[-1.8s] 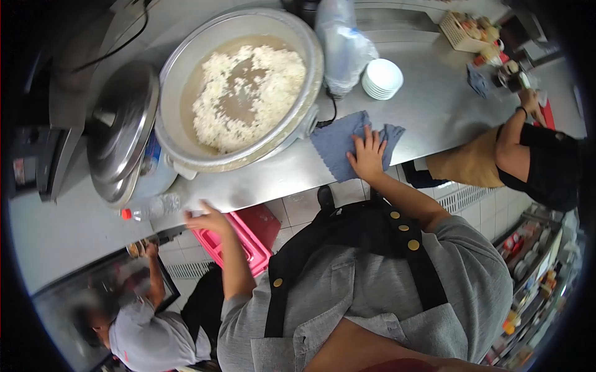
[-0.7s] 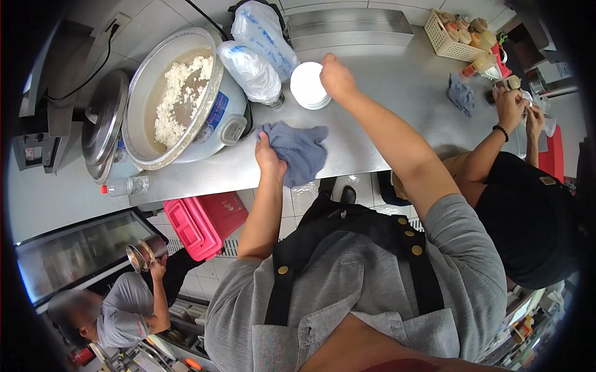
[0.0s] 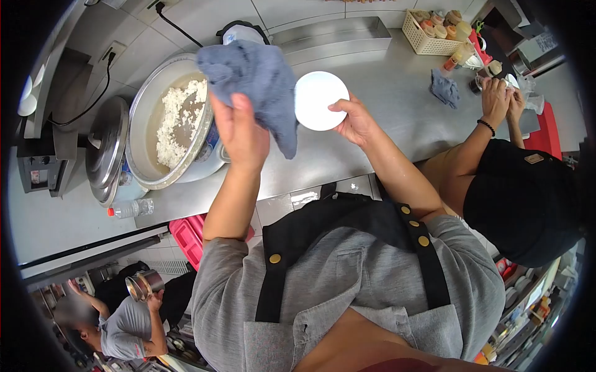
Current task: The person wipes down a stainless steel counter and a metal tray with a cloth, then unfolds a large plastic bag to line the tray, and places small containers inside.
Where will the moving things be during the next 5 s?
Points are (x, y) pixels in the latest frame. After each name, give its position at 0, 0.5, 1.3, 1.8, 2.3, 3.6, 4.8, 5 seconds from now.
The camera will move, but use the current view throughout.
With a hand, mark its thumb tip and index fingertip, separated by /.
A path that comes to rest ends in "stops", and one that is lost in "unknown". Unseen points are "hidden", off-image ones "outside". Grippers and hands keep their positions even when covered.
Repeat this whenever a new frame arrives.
blue cleaning cloth: (253, 86) (315, 117) (243, 169) (283, 155) (287, 151) (286, 152) stops
small white bowl: (320, 100) (291, 90) (293, 98) (294, 96) (284, 97) stops
stack of white bowls: (300, 107) (300, 107) (300, 107) (296, 103) (288, 103) stops
left hand: (237, 95)/(227, 62) (325, 148)/(305, 99) (242, 181)/(246, 168) (294, 152)/(274, 136) (304, 160)/(298, 136) (297, 158)/(297, 140) stops
right hand: (331, 103)/(325, 87) (311, 79)/(284, 85) (299, 84)/(305, 80) (301, 101)/(306, 92) (311, 107)/(333, 102) (352, 131)/(356, 123) (253, 75)/(273, 62) (246, 74)/(262, 54)

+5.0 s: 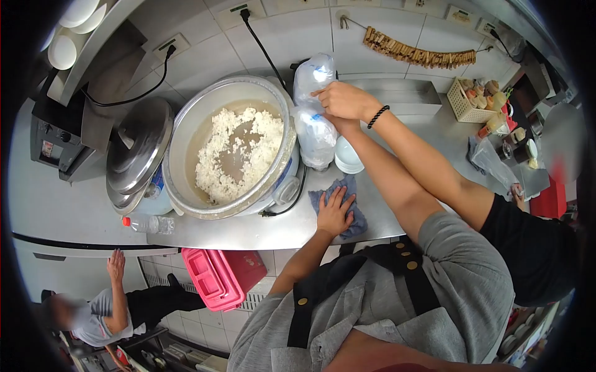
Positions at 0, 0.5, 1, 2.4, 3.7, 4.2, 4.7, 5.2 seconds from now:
blue cleaning cloth: (340, 206) (342, 207) (383, 186) (261, 236) (397, 186) (420, 138) (438, 109) (439, 104)
second blue cleaning cloth: (474, 154) (474, 154) (474, 154) (474, 154) (474, 154) (475, 153) (517, 195) (516, 179)
left hand: (352, 213)/(353, 196) (352, 213)/(351, 193) (402, 198)/(397, 171) (272, 244)/(255, 230) (410, 178)/(403, 160) (436, 135)/(429, 122) (447, 98)/(434, 90) (445, 101)/(445, 92)
right hand: (322, 119)/(338, 102) (344, 130)/(362, 102) (413, 228)/(418, 218) (427, 235)/(426, 230) (480, 216)/(483, 211) (481, 162)/(483, 151) (521, 190)/(524, 190) (516, 179)/(521, 177)

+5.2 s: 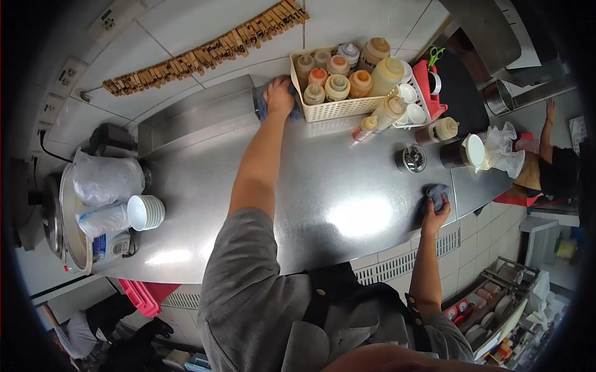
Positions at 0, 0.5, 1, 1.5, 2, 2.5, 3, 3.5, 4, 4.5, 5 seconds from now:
blue cleaning cloth: (276, 100) (269, 150) (269, 105) (278, 105) (370, 254) (322, 143) (308, 152) (389, 273) (301, 171) (267, 257) (175, 310)
left hand: (285, 93)/(289, 78) (288, 147)/(302, 133) (278, 96)/(270, 90) (283, 98)/(291, 87) (398, 266)/(409, 263) (320, 137)/(328, 124) (300, 134)/(304, 120) (389, 262)/(400, 258) (321, 179)/(317, 166) (273, 266)/(270, 254) (155, 309)/(158, 301)
right hand: (432, 200)/(443, 196) (429, 200)/(440, 195) (428, 201)/(440, 197) (427, 200)/(440, 196) (428, 196)/(441, 192) (448, 238)/(453, 231) (428, 269)/(429, 265) (418, 268)/(420, 263) (432, 269)/(439, 258) (381, 231)/(374, 231) (236, 134)/(226, 116)

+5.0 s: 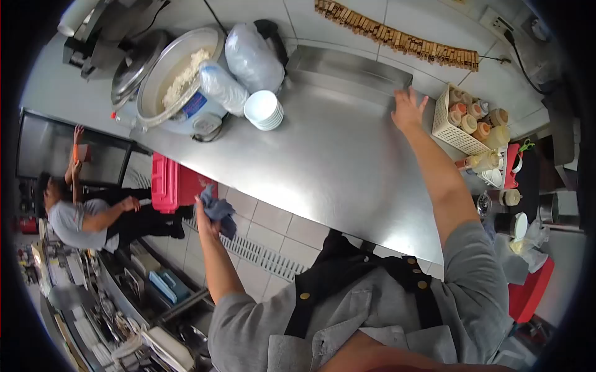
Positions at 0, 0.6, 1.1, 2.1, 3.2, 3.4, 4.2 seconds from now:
blue cleaning cloth: (219, 212) (289, 168) (409, 198) (407, 202) (352, 230) (297, 223) (424, 234)
long stainless steel tray: (349, 76) (385, 164) (387, 176) (387, 184) (406, 196) (399, 192) (403, 189)
left hand: (200, 198)/(208, 194) (259, 163)/(273, 144) (425, 229)/(423, 222) (417, 215)/(406, 213) (354, 217)/(346, 223) (309, 220)/(310, 216) (429, 260)/(444, 239)
right hand: (395, 107)/(395, 91) (412, 226)/(417, 216) (440, 219)/(440, 219) (443, 219)/(443, 217) (447, 238)/(459, 225) (420, 255)/(427, 243) (443, 230)/(434, 217)

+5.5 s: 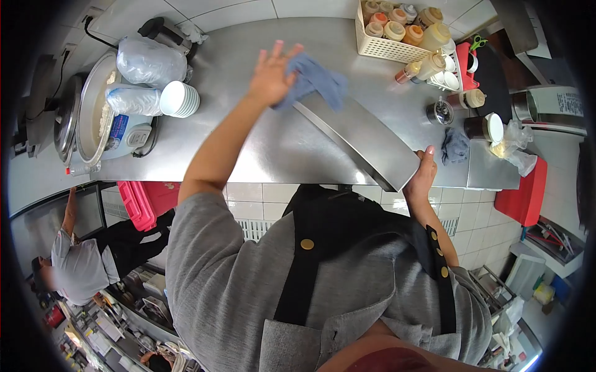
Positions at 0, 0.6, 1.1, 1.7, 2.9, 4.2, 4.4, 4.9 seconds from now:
blue cleaning cloth: (313, 82) (353, 121) (286, 79) (419, 97) (340, 121) (302, 140) (277, 114) (398, 147)
long stainless steel tray: (352, 133) (343, 122) (349, 132) (411, 162) (427, 185) (414, 102) (423, 112) (448, 155)
left hand: (295, 70)/(298, 46) (390, 149)/(395, 121) (288, 61)/(300, 77) (456, 62)/(433, 30) (341, 129)/(334, 133) (300, 153)/(297, 153) (239, 94)/(272, 81) (425, 186)/(419, 164)
right hand: (431, 146)/(418, 170) (439, 150)/(419, 169) (433, 160)/(422, 174) (445, 161)/(437, 141) (519, 218)/(510, 206) (501, 83)/(493, 80) (503, 72)/(494, 76) (481, 190)/(505, 107)

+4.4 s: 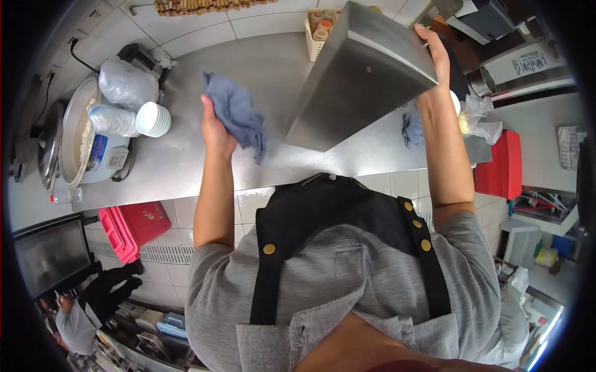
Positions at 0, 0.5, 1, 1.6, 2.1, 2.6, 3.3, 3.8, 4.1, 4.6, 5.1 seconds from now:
blue cleaning cloth: (237, 112) (332, 101) (374, 103) (326, 122) (291, 145) (371, 153) (296, 160) (345, 143) (277, 143) (308, 169) (265, 167)
long stainless steel tray: (359, 82) (375, 94) (369, 127) (354, 125) (342, 142) (339, 147) (342, 166) (336, 160) (341, 155) (346, 152) (349, 144)
left hand: (203, 96)/(230, 85) (363, 127)/(356, 114) (373, 104)/(382, 125) (328, 142)/(318, 140) (297, 152)/(293, 150) (367, 143)/(377, 145) (285, 181)/(291, 175) (330, 172)/(328, 166) (278, 162)/(282, 160) (293, 175)/(305, 173) (263, 155)/(262, 150)
right hand: (419, 27)/(413, 34) (414, 111)/(415, 43) (419, 165)/(425, 95) (405, 180)/(405, 111) (380, 196)/(391, 154) (383, 193)/(389, 148) (392, 220)/(394, 178) (397, 213)/(386, 154) (400, 213)/(395, 154) (405, 208)/(400, 150) (399, 200)/(399, 140)

